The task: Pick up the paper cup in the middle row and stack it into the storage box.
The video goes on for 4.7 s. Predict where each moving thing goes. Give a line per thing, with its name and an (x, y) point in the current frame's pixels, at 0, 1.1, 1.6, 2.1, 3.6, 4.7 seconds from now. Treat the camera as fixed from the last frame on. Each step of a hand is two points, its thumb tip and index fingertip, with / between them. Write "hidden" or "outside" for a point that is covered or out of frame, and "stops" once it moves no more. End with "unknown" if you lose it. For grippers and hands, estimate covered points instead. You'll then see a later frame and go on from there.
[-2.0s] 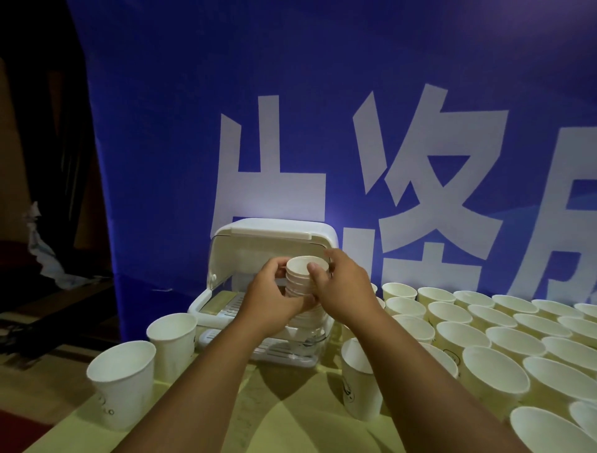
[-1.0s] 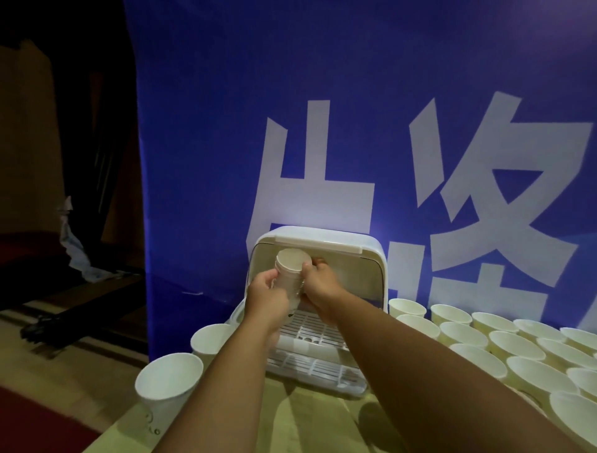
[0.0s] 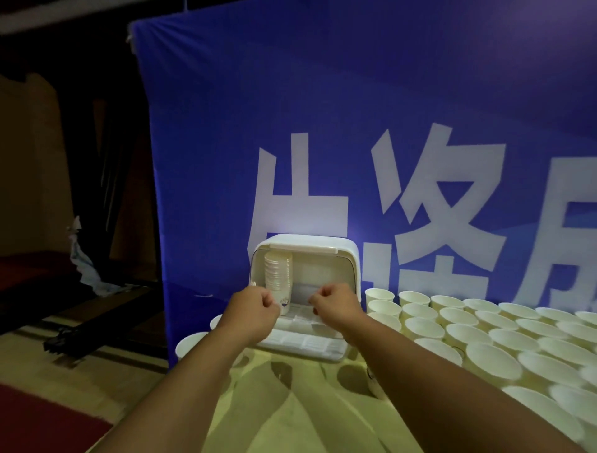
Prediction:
white paper cup with HELLO print: (190, 347) (276, 337) (288, 280) (306, 306) (324, 321) (324, 321)
white paper cup with round logo: (376, 383) (347, 334) (326, 293) (327, 283) (325, 310) (325, 310)
white paper cup: (217, 323) (217, 323) (217, 323) (217, 323) (217, 323) (289, 287)
white paper cup: (438, 354) (438, 354) (438, 354) (438, 354) (438, 354) (371, 306)
left hand: (274, 305)/(270, 315) (273, 307)/(271, 316) (290, 279)/(291, 290) (305, 301)/(305, 304) (273, 315)/(271, 317) (286, 279)/(288, 289)
right hand: (315, 296)/(312, 305) (356, 318)/(356, 319) (337, 284)/(336, 286) (331, 277)/(329, 276) (360, 313)/(360, 309) (377, 294)/(380, 284)

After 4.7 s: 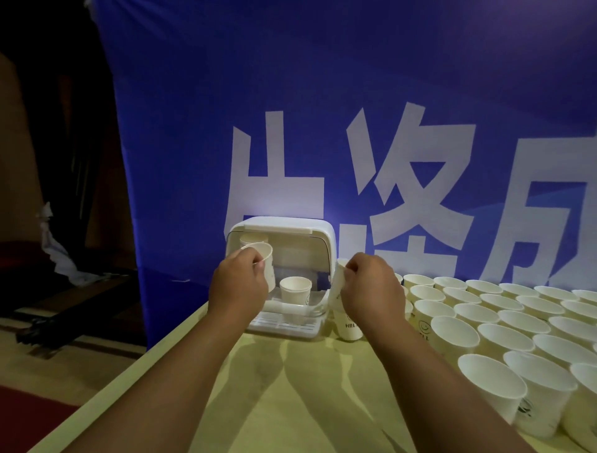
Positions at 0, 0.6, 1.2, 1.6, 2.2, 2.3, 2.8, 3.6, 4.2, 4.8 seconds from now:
white paper cup: (260, 266) (296, 271) (301, 292) hidden hidden hidden hidden hidden hidden hidden
white paper cup: (341, 284) (325, 244) (301, 266) (301, 283) (305, 288) (305, 288) (305, 288) (305, 288) hidden hidden
white paper cup: (490, 387) (490, 387) (490, 387) (490, 387) (490, 387) (490, 387) (490, 387) (443, 365) (311, 267) (300, 272)
white paper cup with round logo: (539, 392) (539, 392) (539, 392) (539, 392) (539, 392) (539, 392) (527, 385) (507, 372) (373, 294) (331, 246)
left hand: (257, 259)/(259, 269) (291, 263)/(293, 270) (298, 287)/(281, 257) (293, 278)/(292, 264) (297, 277)/(294, 282) (304, 282)/(301, 287) (402, 348)/(402, 352) (456, 363)/(447, 383) (303, 269)/(301, 280) (293, 268)/(291, 270)
right hand: (347, 271)/(350, 262) (333, 233)/(333, 234) (309, 261)/(305, 261) (308, 270)/(312, 270) (321, 275)/(322, 278) (329, 279)/(331, 283) (469, 340)/(467, 348) (521, 367)/(514, 367) (384, 283)/(381, 285) (342, 237)/(340, 240)

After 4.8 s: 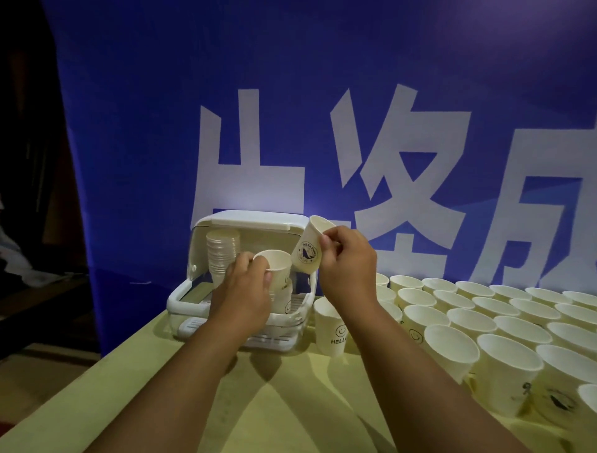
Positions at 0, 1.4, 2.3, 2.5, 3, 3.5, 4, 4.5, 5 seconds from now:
white paper cup with round logo: (312, 245) (286, 289) (286, 289) (286, 289) (286, 289) hidden hidden hidden hidden
white paper cup with round logo: (450, 353) (450, 353) (455, 358) (454, 360) (418, 353) (311, 273) (282, 274) (284, 289) hidden
white paper cup with cartoon print: (588, 416) (588, 416) (588, 416) (578, 418) (483, 366) (359, 287) (318, 243) (287, 261) (283, 278)
left hand: (267, 270)/(264, 272) (282, 290)/(271, 276) (484, 391)/(476, 347) (469, 384)/(468, 375) (412, 332)/(403, 350) (294, 268)/(294, 282) (268, 271)/(268, 279) (262, 287)/(254, 254) (266, 282)/(264, 263)
right hand: (324, 234)/(322, 237) (305, 292)/(304, 288) (588, 409)/(596, 404) outside (517, 350)/(513, 368) (375, 277)/(369, 278) (329, 238)/(329, 231) (301, 270)/(295, 263) (297, 274)/(300, 271)

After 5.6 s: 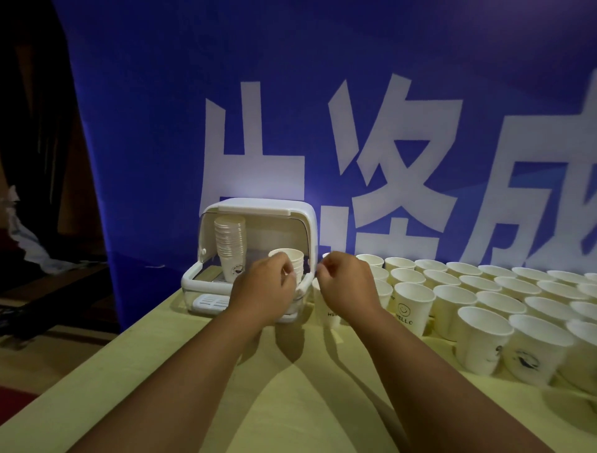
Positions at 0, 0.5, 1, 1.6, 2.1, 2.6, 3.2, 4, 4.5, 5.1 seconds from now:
white paper cup with percent sign: (481, 339) (481, 339) (466, 332) (427, 322) (337, 264) (282, 234) (288, 257) hidden hidden hidden
white paper cup with round logo: outside outside outside (518, 343) (387, 283) (334, 242) (301, 230) (285, 257) stops
left hand: (292, 269)/(290, 272) (411, 314)/(405, 328) (500, 358)/(499, 338) (436, 306)/(426, 327) (324, 249)/(320, 269) (270, 229)/(272, 241) (275, 252)/(273, 242) (271, 251)/(276, 252) (295, 256)/(288, 277) (483, 330)/(472, 361)
right hand: (319, 264)/(317, 265) (462, 320)/(456, 328) outside (548, 327)/(539, 341) (406, 268)/(401, 273) (344, 230)/(343, 230) (309, 223)/(307, 226) (293, 248)/(297, 247) (333, 258)/(333, 265) (552, 350)/(552, 355)

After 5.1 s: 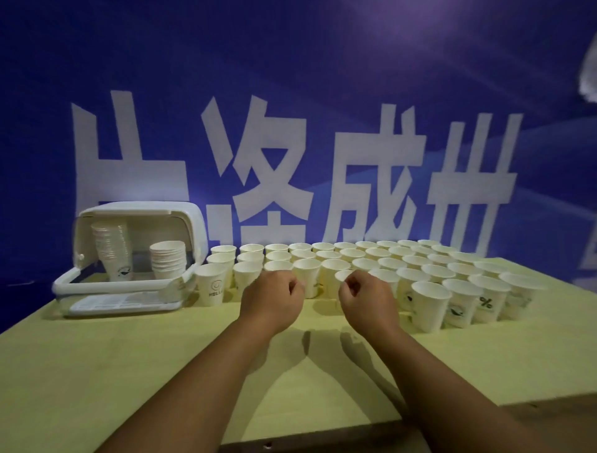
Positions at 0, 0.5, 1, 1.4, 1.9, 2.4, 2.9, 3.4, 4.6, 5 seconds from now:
white paper cup with round logo: (384, 283) (346, 290) (336, 287) (258, 270) (180, 232) (167, 234) (174, 249) hidden hidden hidden
white paper cup with HELLO smiley: (429, 305) (430, 298) (382, 283) (298, 261) (224, 232) (204, 212) (184, 216) (163, 237) (166, 246) (166, 246)
left hand: (299, 278)/(292, 299) (352, 302)/(351, 273) (332, 285)/(328, 294) (243, 264)/(242, 275) (162, 228)/(162, 237) (151, 234)/(150, 238) (176, 250)/(164, 242) (177, 260)/(140, 218) (233, 272)/(229, 286) (337, 286)/(332, 298)
right hand: (340, 283)/(339, 286) (411, 301)/(424, 288) (384, 288)/(383, 287) (304, 261)/(305, 258) (230, 232)/(232, 229) (212, 211)/(214, 208) (195, 216)/(195, 213) (168, 235)/(174, 221) (266, 270)/(261, 276) (380, 289)/(377, 291)

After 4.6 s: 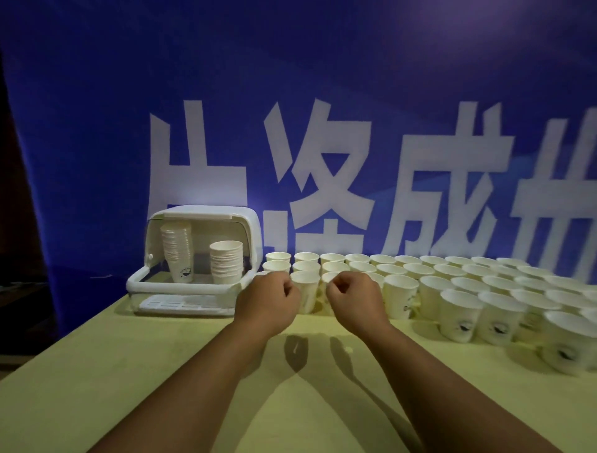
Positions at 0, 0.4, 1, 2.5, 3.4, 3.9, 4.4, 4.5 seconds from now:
white paper cup with round logo: (460, 314) (460, 314) (463, 316) (220, 225) (226, 252) hidden hidden hidden
white paper cup with round logo: (567, 342) (567, 342) (570, 333) (281, 247) (234, 225) (226, 245) stops
left hand: (295, 283)/(290, 298) (413, 309)/(407, 323) (463, 320)/(459, 320) (208, 223)/(210, 232) (235, 258)/(215, 235) (231, 257)/(209, 229) (208, 245)/(207, 260) (221, 248)/(216, 267)
right hand: (329, 283)/(324, 291) (467, 318)/(462, 319) (552, 347)/(563, 324) (292, 246)/(291, 247) (247, 219)/(246, 220) (237, 232)/(237, 234) (253, 244)/(252, 248) (263, 248)/(262, 251)

